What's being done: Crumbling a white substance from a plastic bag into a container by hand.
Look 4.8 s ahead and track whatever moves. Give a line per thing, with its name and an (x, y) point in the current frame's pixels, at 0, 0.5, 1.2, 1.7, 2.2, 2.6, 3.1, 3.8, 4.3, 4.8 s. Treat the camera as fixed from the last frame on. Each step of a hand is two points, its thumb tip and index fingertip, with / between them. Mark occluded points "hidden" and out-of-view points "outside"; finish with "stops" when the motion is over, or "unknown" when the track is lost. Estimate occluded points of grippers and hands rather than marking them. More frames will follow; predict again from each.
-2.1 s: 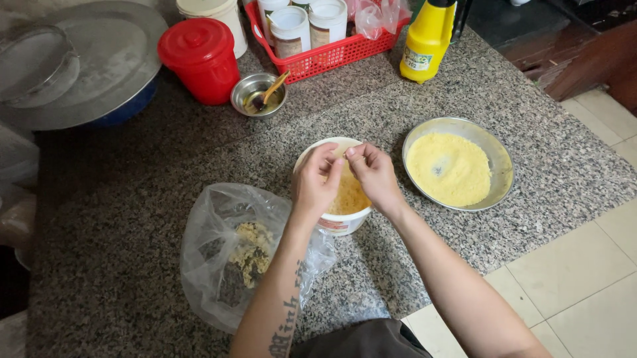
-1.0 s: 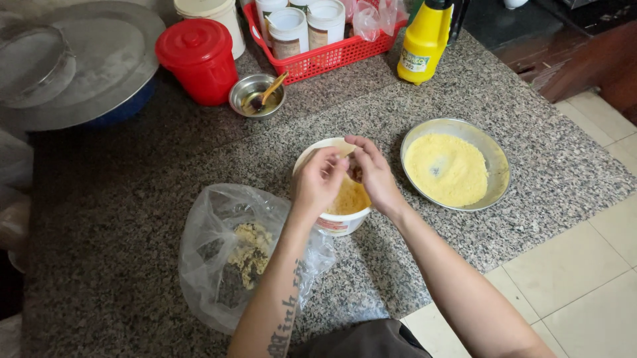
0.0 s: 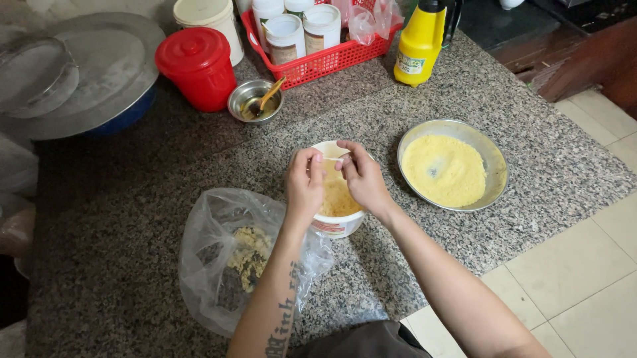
left hand: (316, 157)/(321, 158) (319, 157)/(322, 161) (330, 161)/(330, 162) (328, 159)/(327, 160) (333, 164)/(331, 166) (318, 157)/(321, 159) (339, 170)/(339, 165) (327, 160)/(330, 158) (318, 158)/(322, 155) (334, 164)/(333, 156)
right hand: (348, 160)/(338, 144) (340, 165)/(330, 158) (334, 162)/(331, 169) (332, 169)/(331, 168) (336, 160)/(336, 164) (348, 151)/(341, 157) (346, 168)/(336, 146) (337, 163)/(335, 164) (355, 148)/(349, 152) (343, 163)/(340, 162)

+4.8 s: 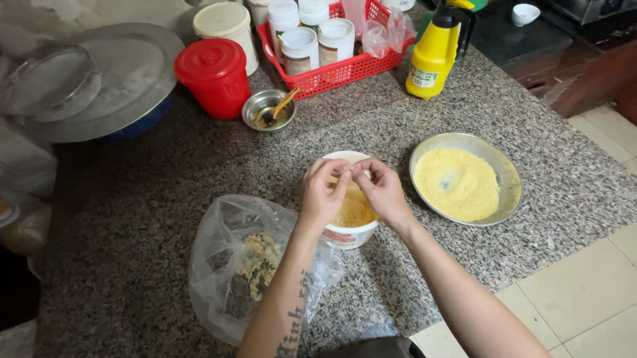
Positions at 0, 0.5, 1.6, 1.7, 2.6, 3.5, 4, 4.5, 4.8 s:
left hand: (348, 174)/(348, 166) (354, 176)/(347, 173) (333, 166)/(334, 172) (352, 173)/(346, 169) (347, 178)/(346, 177) (340, 170)/(341, 172) (337, 170)/(337, 172) (349, 180)/(347, 182) (345, 174)/(344, 178)
right hand: (357, 173)/(354, 172) (363, 169)/(355, 158) (367, 163)/(354, 158) (362, 165)/(350, 159) (353, 171)/(342, 166) (364, 167)/(352, 155) (367, 166)/(354, 158) (357, 169)/(343, 164) (364, 165)/(350, 159)

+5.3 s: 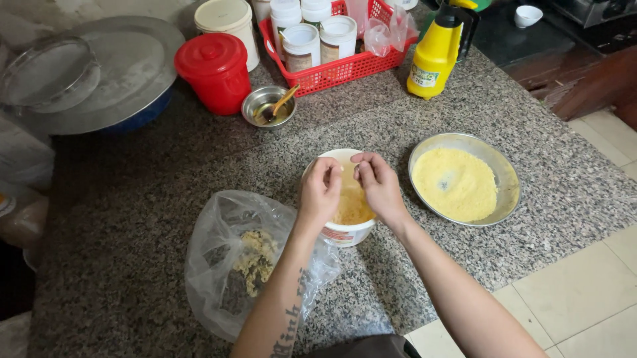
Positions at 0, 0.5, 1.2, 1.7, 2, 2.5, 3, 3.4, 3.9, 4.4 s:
right hand: (363, 164)/(351, 161) (352, 170)/(349, 171) (352, 170)/(349, 172) (349, 173)/(347, 177) (352, 171)/(347, 171) (356, 164)/(352, 171) (352, 173)/(350, 173) (347, 174)/(347, 174) (361, 162)/(354, 171) (358, 168)/(354, 174)

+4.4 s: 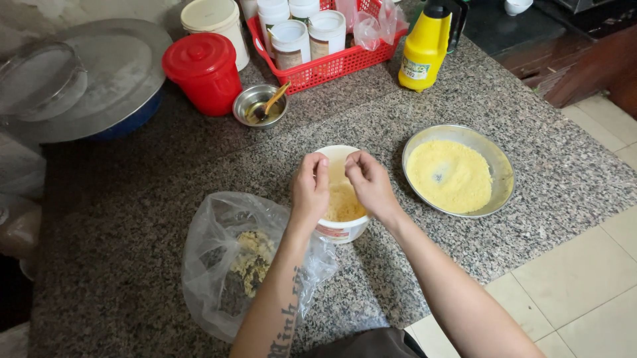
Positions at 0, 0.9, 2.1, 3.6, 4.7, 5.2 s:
left hand: (324, 162)/(327, 162) (339, 171)/(337, 171) (326, 163)/(328, 163) (331, 166)/(327, 157) (326, 163)/(328, 164) (327, 162)/(327, 167)
right hand: (349, 163)/(345, 170) (348, 168)/(337, 153) (353, 162)/(341, 156) (344, 165)/(341, 165) (348, 166)/(338, 160) (347, 162)/(341, 169)

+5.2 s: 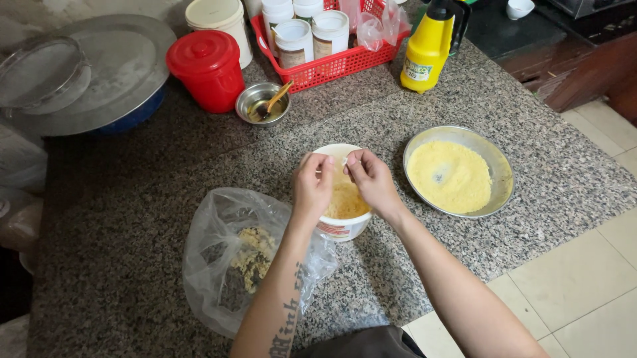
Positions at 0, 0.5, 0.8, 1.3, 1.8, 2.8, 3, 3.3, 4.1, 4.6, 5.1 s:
small piece of white food: (344, 161) (349, 161) (349, 163) (345, 164) (346, 163) (340, 164) (348, 160) (342, 164) (341, 164) (357, 160) (357, 170)
left hand: (331, 159)/(331, 164) (326, 159)/(327, 161) (333, 163)/(331, 161) (334, 162)/(333, 164) (334, 161)/(335, 162) (336, 163)/(336, 165) (319, 157)/(322, 160) (339, 165)/(335, 164) (340, 169)/(339, 167) (325, 163)/(326, 168) (358, 180)/(355, 161)
right hand: (351, 160)/(345, 166) (356, 154)/(351, 162) (351, 169)/(345, 150) (350, 171)/(342, 148) (352, 167)/(341, 160) (344, 167)/(340, 168) (352, 159)/(347, 163) (344, 162)/(342, 168) (341, 165)/(342, 174) (349, 164)/(349, 155) (371, 141)/(347, 149)

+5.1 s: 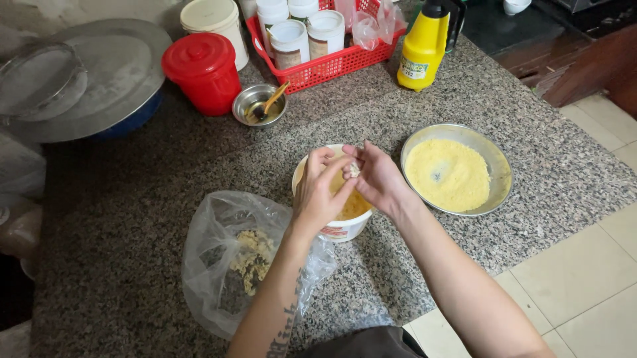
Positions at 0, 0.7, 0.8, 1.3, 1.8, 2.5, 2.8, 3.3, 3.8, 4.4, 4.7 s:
small piece of white food: (353, 169) (339, 164) (337, 163) (338, 162) (335, 164) (336, 164) (346, 157) (336, 164) (340, 162) stops
left hand: (355, 179)/(351, 161) (336, 164)/(335, 162) (332, 164)/(332, 164) (334, 164)/(332, 166) (329, 163)/(329, 167) (331, 163)/(330, 165) (316, 158)/(319, 162) (330, 165)/(329, 167) (331, 165)/(332, 165) (328, 162)/(332, 161) (338, 167)/(335, 160)
right hand: (367, 141)/(343, 149) (338, 167)/(337, 168) (340, 166)/(339, 167) (341, 163)/(339, 166) (339, 167)/(337, 169) (344, 167)/(339, 167) (352, 158)/(347, 161) (344, 164)/(341, 167) (349, 157)/(341, 167) (348, 168)/(341, 156) (353, 166)/(344, 151)

